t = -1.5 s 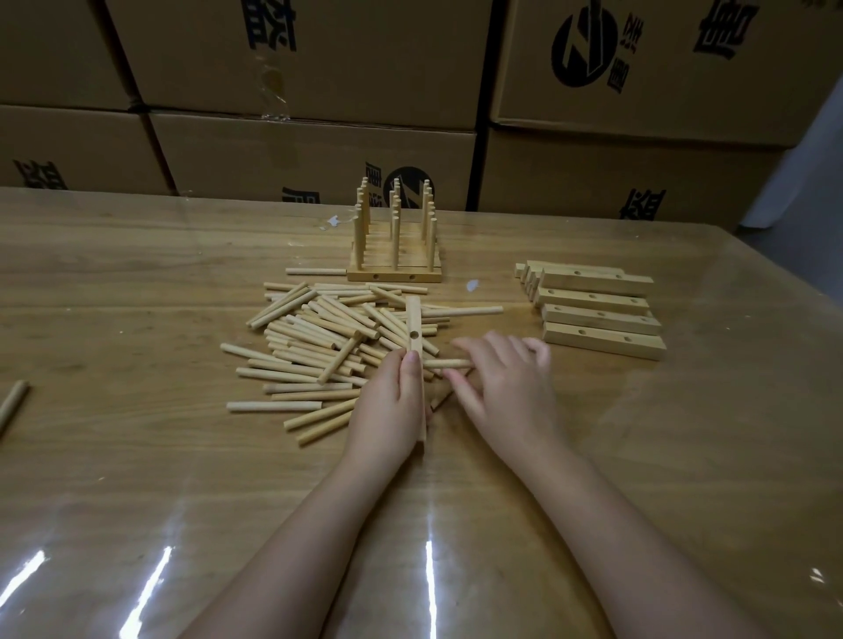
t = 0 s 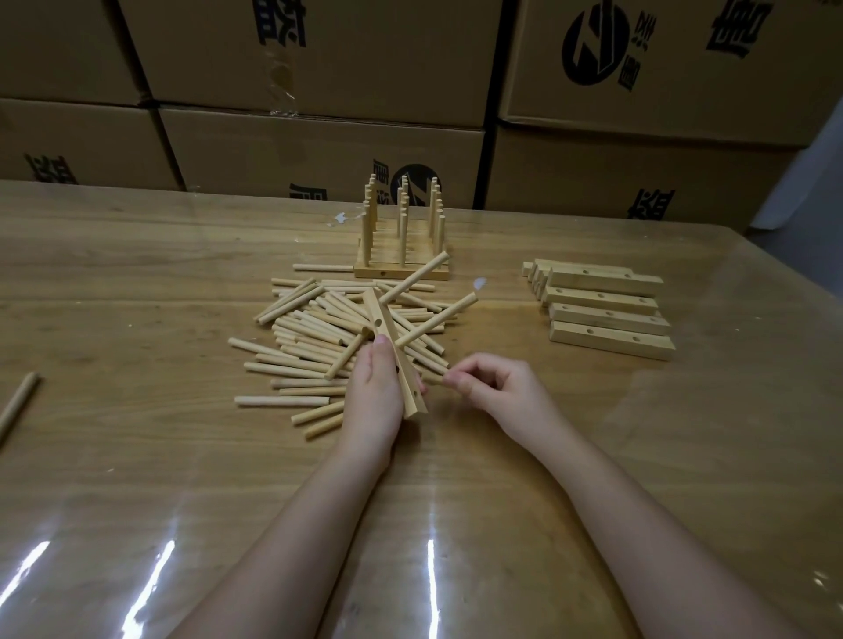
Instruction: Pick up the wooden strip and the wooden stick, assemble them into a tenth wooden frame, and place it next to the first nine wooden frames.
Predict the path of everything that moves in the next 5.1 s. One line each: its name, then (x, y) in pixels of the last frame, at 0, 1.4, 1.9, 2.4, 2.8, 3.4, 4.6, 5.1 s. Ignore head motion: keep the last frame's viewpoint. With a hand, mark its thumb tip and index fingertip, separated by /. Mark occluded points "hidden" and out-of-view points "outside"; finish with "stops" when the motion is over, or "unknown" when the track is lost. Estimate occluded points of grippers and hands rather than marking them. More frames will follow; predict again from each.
round wooden stick: (437, 379) (452, 405) (449, 395) (445, 396) (446, 397) (453, 402) (452, 406) (448, 395)
round wooden stick: (436, 320) (448, 336) (441, 332) (441, 333) (442, 335) (450, 341) (449, 345) (446, 336)
round wooden stick: (415, 277) (434, 285) (427, 282) (425, 282) (427, 284) (440, 287) (441, 291) (434, 282)
right hand: (442, 373)/(438, 380) (434, 409)/(430, 404) (425, 400)/(431, 402) (416, 392)/(427, 396) (416, 395)/(427, 398) (419, 395)/(414, 399) (422, 395)/(425, 411) (421, 391)/(424, 392)

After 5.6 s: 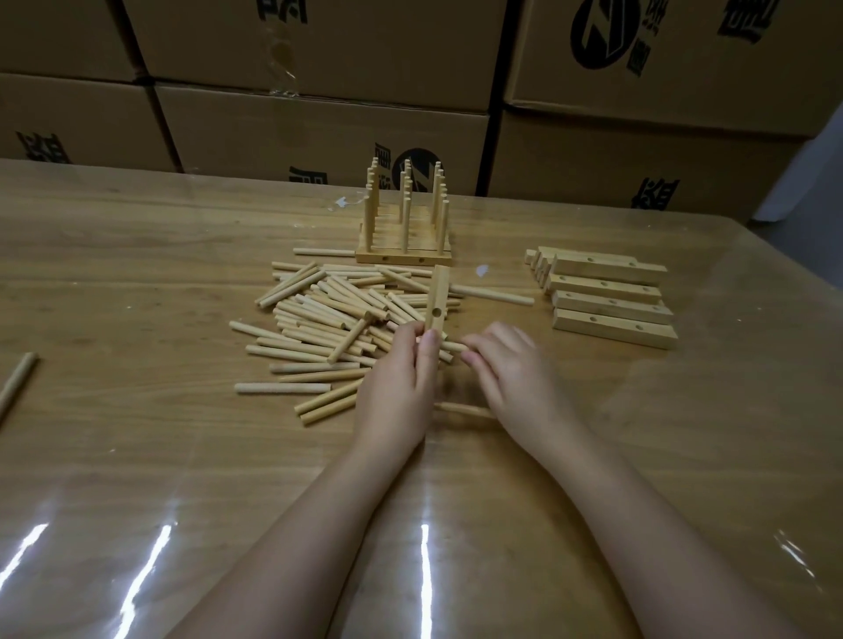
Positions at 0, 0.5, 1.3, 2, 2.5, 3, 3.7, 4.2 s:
wooden strip with holes: (432, 340) (439, 345) (411, 337) (419, 341) (445, 358) (452, 364) (387, 328) (392, 334)
round wooden stick: (474, 411) (480, 422) (475, 387) (478, 395) (488, 432) (490, 441) (456, 342) (457, 363)
round wooden stick: (482, 350) (486, 363) (467, 329) (473, 338) (498, 372) (505, 382) (429, 293) (441, 310)
round wooden stick: (491, 294) (498, 304) (456, 272) (466, 282) (501, 317) (510, 327) (402, 248) (422, 263)
left hand: (431, 330)/(430, 328) (438, 336)/(436, 335) (402, 323)/(421, 347) (409, 327)/(427, 348) (440, 338)/(451, 356) (452, 349)/(464, 356) (373, 313)/(403, 338) (379, 314)/(405, 341)
right hand: (464, 355)/(458, 343) (467, 350)/(454, 358) (522, 314)/(496, 316) (499, 319)/(487, 311) (521, 318)/(507, 312) (524, 318)/(505, 344) (490, 326)/(466, 353) (465, 351)/(467, 362)

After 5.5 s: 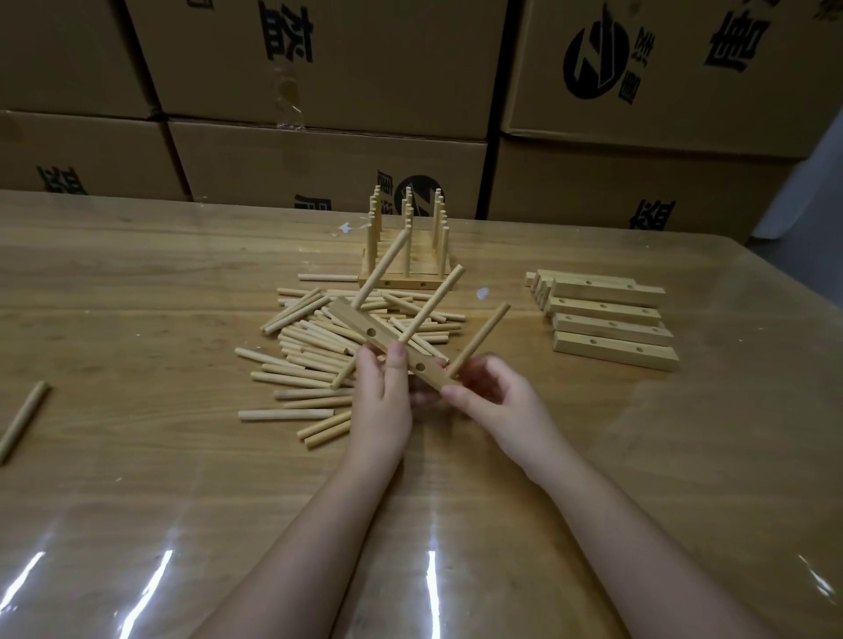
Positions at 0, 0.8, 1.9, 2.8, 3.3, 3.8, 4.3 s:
wooden strip with holes: (394, 347) (505, 340) (457, 321) (411, 296) (407, 292) stops
round wooden stick: (478, 339) (548, 327) (495, 302) (454, 269) (448, 263) stops
round wooden stick: (432, 303) (516, 301) (458, 285) (416, 264) (410, 260) stops
round wooden stick: (381, 269) (486, 279) (421, 273) (377, 260) (370, 259) stops
left hand: (394, 341)/(404, 348) (449, 385)/(467, 389) stops
right hand: (441, 386)/(447, 373) (529, 360)/(545, 353) (487, 335)/(495, 325) (452, 300)/(456, 289) (448, 293)/(454, 287) (437, 279)/(431, 310) (437, 281)/(426, 297)

